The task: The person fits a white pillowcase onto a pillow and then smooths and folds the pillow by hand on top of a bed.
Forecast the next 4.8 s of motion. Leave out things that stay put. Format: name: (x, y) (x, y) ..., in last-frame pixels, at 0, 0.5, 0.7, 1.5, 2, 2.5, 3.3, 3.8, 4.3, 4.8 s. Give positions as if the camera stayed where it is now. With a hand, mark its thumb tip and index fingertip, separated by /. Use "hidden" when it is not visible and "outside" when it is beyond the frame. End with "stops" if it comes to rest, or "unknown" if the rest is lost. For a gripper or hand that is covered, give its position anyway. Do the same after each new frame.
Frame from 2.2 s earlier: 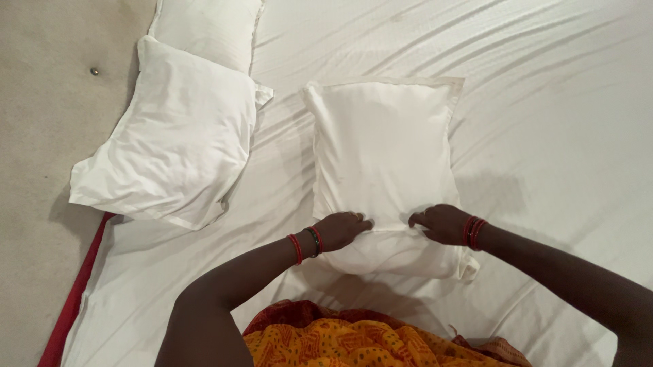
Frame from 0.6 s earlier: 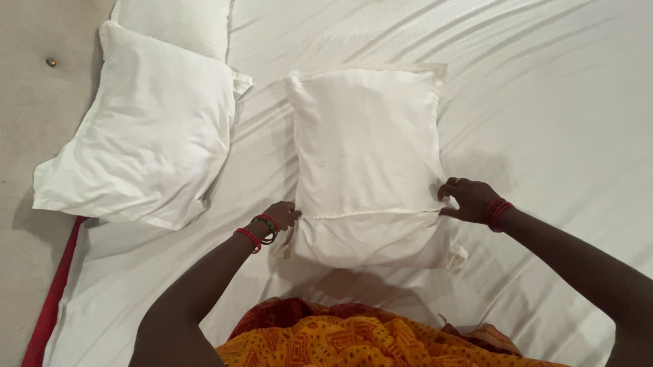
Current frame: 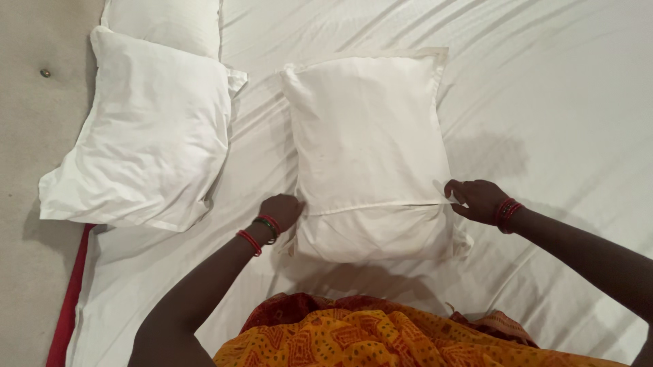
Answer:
pillow in white pillowcase: (369, 157) (371, 153) (369, 148) (368, 154) (367, 146) (369, 141) (363, 158) (365, 161) (362, 156) (364, 148)
left hand: (302, 205)/(292, 214) (409, 238)/(417, 206) (393, 211)/(393, 189) (410, 188)/(400, 183) (397, 173)/(395, 171) (404, 169)/(404, 162) (345, 196)/(341, 191) (324, 205)/(321, 194) (307, 204)/(306, 196) (299, 199)/(301, 194)
right hand: (454, 206)/(453, 195) (447, 198)/(451, 193) (445, 198)/(450, 193) (433, 195)/(438, 190) (439, 193)/(439, 186) (425, 200)/(440, 193) (451, 206)/(447, 202) (436, 208)/(438, 202) (373, 252)/(347, 235) (331, 211)/(340, 187)

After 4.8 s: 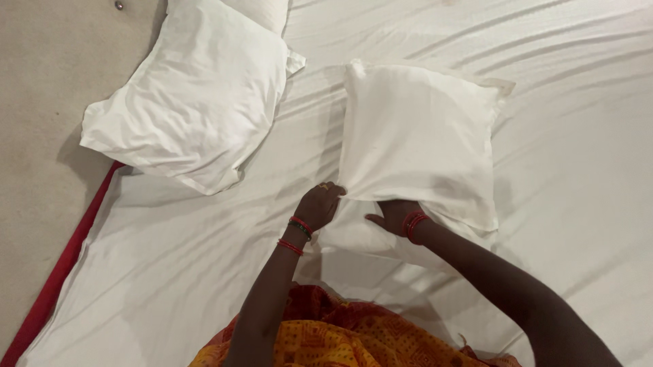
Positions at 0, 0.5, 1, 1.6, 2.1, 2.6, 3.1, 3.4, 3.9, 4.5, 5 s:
pillow in white pillowcase: (414, 165) (415, 164) (409, 175) (423, 141) (431, 195) (419, 203) (419, 209) (414, 211) (414, 207) (418, 206) (413, 210)
left hand: (338, 199)/(341, 194) (331, 210)/(337, 205) (350, 185)/(339, 181) (407, 163)/(406, 130) (385, 243)/(407, 243) (413, 234)/(415, 230) (386, 199)/(371, 167) (388, 197)/(372, 167) (412, 174)/(400, 147) (401, 187)/(388, 157) (384, 164)/(367, 139)
right hand: (365, 218)/(377, 197) (375, 238)/(380, 205) (453, 195)/(478, 191) (447, 206)/(440, 207) (385, 291)/(372, 284) (436, 194)/(439, 163) (419, 205)/(432, 173) (419, 204)/(432, 173) (442, 194)/(441, 172) (424, 180)/(446, 155) (422, 183)/(448, 157)

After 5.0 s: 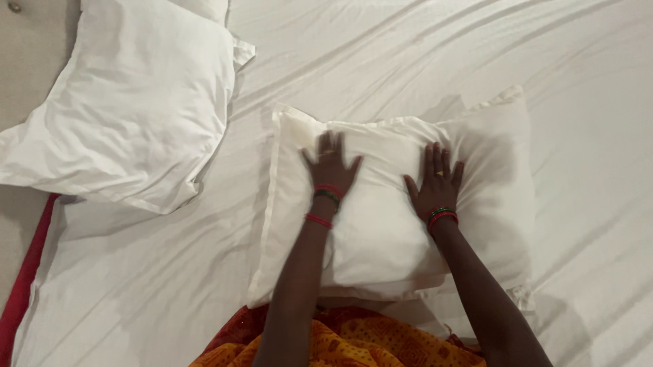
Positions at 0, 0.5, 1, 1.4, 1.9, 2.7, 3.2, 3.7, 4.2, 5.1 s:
pillow in white pillowcase: (398, 206) (402, 214) (395, 209) (389, 213) (386, 211) (400, 202) (402, 193) (393, 206) (396, 216) (425, 195)
left hand: (363, 158)/(342, 132) (319, 172)/(292, 153) (397, 195)/(384, 162) (393, 194)/(383, 163) (446, 249)/(443, 209) (403, 245)/(404, 206) (405, 275)/(422, 244) (372, 287)/(387, 253) (355, 289)/(370, 251) (330, 197)/(340, 162)
right hand: (405, 176)/(430, 145) (413, 171)/(437, 146) (445, 165)/(475, 143) (448, 165)/(477, 146) (447, 258)/(461, 204) (458, 266)/(457, 215) (454, 293)/(426, 242) (453, 281)/(421, 247) (454, 259)/(416, 247) (542, 160)/(525, 149)

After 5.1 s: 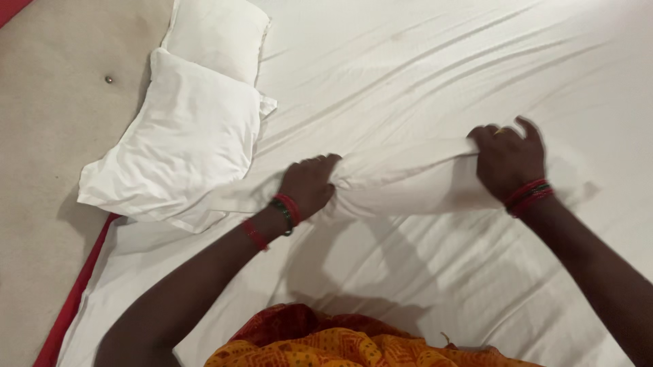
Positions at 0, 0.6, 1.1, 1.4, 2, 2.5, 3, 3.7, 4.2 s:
pillow in white pillowcase: (403, 178) (388, 247) (382, 234) (385, 232) (384, 219) (380, 220) (385, 218) (383, 222) (390, 221)
left hand: (331, 185)/(337, 158) (321, 190)/(330, 171) (297, 220)/(287, 191) (320, 242)/(308, 211) (308, 227)/(309, 215) (317, 226)/(319, 224) (316, 219)/(316, 230) (301, 237)/(308, 245) (318, 180)/(311, 188)
right hand: (488, 144)/(474, 138) (393, 213)/(385, 185) (373, 240)/(368, 205) (333, 234)/(328, 207) (328, 220)/(325, 218) (322, 213)/(321, 211) (325, 220)/(315, 206) (303, 271)/(304, 230) (302, 277)/(300, 240)

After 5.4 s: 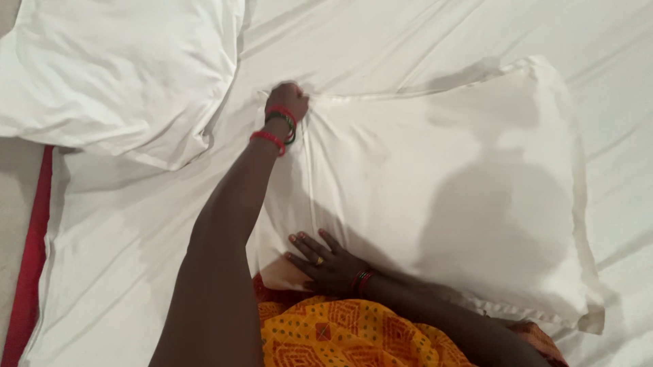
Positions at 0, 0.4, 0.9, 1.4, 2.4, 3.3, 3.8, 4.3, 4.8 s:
pillow in white pillowcase: (420, 192) (418, 193) (419, 205) (419, 206) (430, 201) stops
left hand: (307, 97)/(301, 97) (389, 124)/(388, 92) (380, 175)/(378, 130) (370, 179)/(365, 136) (373, 225)/(389, 183) (349, 285)/(382, 279) (329, 283)/(367, 264) (337, 283)/(362, 255) (360, 194)/(360, 152)
right hand: (301, 288)/(288, 253) (301, 286)/(285, 252) (338, 239)/(331, 232) (474, 131)/(507, 108) (399, 180)/(406, 142) (401, 180)/(407, 143) (344, 192)/(339, 156) (345, 186)/(339, 150) (390, 159)/(408, 120)

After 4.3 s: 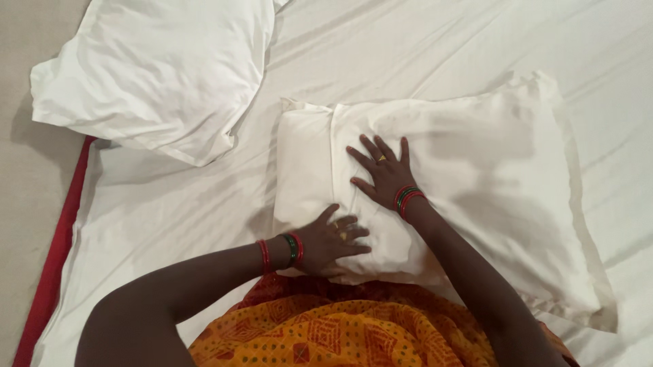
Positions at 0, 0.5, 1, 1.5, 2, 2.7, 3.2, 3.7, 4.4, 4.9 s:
pillow in white pillowcase: (431, 198) (431, 199) (426, 205) (426, 206) (420, 209) (417, 206) (417, 207) (418, 207) (421, 201) (429, 194)
left hand: (343, 269)/(368, 243) (368, 189)/(370, 151) (366, 190)/(370, 153) (365, 187)/(370, 152) (382, 193)/(390, 158) (399, 240)/(422, 204) (390, 252)/(422, 228) (376, 230)/(399, 201) (332, 209)/(292, 164) (328, 186)/(314, 154)
right hand: (355, 179)/(351, 148) (397, 158)/(415, 125) (412, 153)/(431, 125) (448, 140)/(467, 117) (476, 144)/(490, 128) (475, 142)/(485, 124) (475, 144)/(484, 129) (477, 144)/(484, 128) (533, 144)/(581, 142) (545, 132)/(570, 134)

